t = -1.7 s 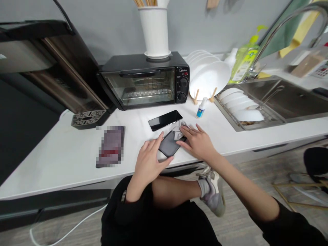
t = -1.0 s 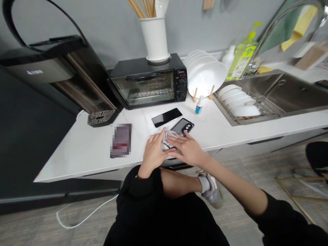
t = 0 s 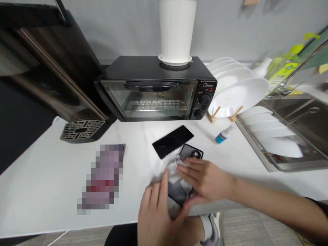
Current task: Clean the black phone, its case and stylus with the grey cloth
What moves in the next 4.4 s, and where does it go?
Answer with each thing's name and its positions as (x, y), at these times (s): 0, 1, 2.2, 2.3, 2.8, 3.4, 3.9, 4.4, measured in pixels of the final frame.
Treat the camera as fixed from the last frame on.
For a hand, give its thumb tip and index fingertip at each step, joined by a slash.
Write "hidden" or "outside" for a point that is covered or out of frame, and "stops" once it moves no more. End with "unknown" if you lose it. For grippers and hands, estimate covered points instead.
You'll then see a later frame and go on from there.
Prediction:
grey cloth: (177, 169) (177, 173) (182, 163) (178, 190) (179, 184) (179, 193) (195, 165) (187, 165)
right hand: (186, 201)/(179, 169) (188, 201)/(179, 170) (193, 195)/(182, 170) (196, 204)/(181, 178) (192, 200)/(181, 178) (200, 204)/(185, 185) (200, 186)/(197, 188) (200, 183)/(188, 177)

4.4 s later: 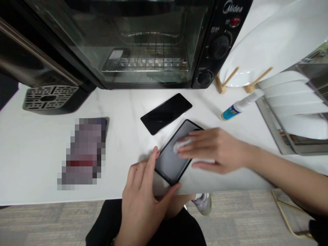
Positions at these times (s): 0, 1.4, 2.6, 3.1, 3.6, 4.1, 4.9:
translucent phone case with black edges: (179, 152) (177, 150) (179, 148) (178, 151) (178, 150) (180, 150) (173, 145)
grey cloth: (182, 146) (181, 125) (167, 168) (180, 130) (179, 130) (176, 151) (173, 135)
left hand: (174, 179)/(156, 148) (178, 177)/(157, 151) (180, 177)/(156, 150) (179, 178)/(157, 151) (178, 177)/(157, 150) (178, 178)/(157, 151) (161, 169)/(160, 153)
right hand: (195, 167)/(182, 159) (185, 180)/(171, 147) (187, 188)/(171, 156) (185, 176)/(173, 147) (183, 180)/(172, 151) (186, 188)/(173, 160) (191, 145)/(169, 138)

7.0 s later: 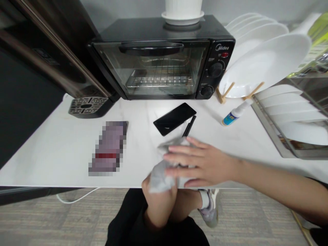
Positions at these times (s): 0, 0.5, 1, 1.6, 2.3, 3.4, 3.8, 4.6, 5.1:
grey cloth: (168, 165) (189, 129) (172, 158) (187, 127) (189, 133) (188, 125) (181, 139) (174, 156) (187, 131)
right hand: (186, 183)/(168, 161) (185, 164)/(178, 131) (185, 184)/(171, 150) (184, 165)/(177, 134) (186, 163)/(175, 139) (187, 158)/(179, 132) (189, 164)/(174, 150) (188, 166)/(169, 158) (189, 158)/(175, 141)

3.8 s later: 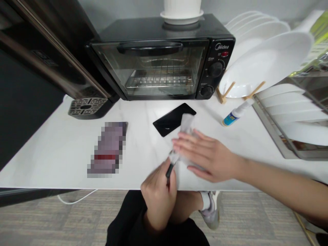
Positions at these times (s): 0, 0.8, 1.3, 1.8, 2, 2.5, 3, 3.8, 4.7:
translucent phone case with black edges: (180, 147) (186, 145) (184, 148) (187, 148) (188, 149) (189, 150) (187, 148) (183, 147) (183, 145)
grey cloth: (182, 139) (174, 158) (188, 131) (181, 156) (190, 134) (182, 154) (174, 162) (178, 145) (170, 161)
left hand: (171, 168)/(172, 162) (171, 169)/(173, 170) (172, 169)/(175, 158) (170, 171)/(175, 165) (172, 169)/(177, 159) (170, 171)/(176, 168) (170, 172)/(172, 181) (171, 169)/(172, 170) (171, 169)/(172, 176)
right hand: (189, 166)/(175, 151) (189, 167)/(170, 160) (189, 159)/(176, 142) (188, 167)/(171, 157) (192, 154)/(179, 143) (183, 179)/(171, 159) (175, 199)/(161, 158) (175, 163)/(167, 148) (174, 174)/(162, 153)

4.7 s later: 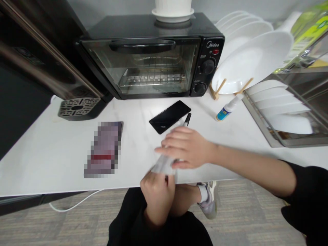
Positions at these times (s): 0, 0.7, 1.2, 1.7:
grey cloth: (168, 156) (172, 155) (179, 138) (168, 156)
left hand: (169, 165)/(170, 171) (170, 165)/(170, 169) (168, 166)/(170, 158) (169, 165)/(168, 170)
right hand: (171, 168)/(159, 150) (171, 183)/(155, 155) (171, 174)/(161, 141) (169, 182)/(155, 150)

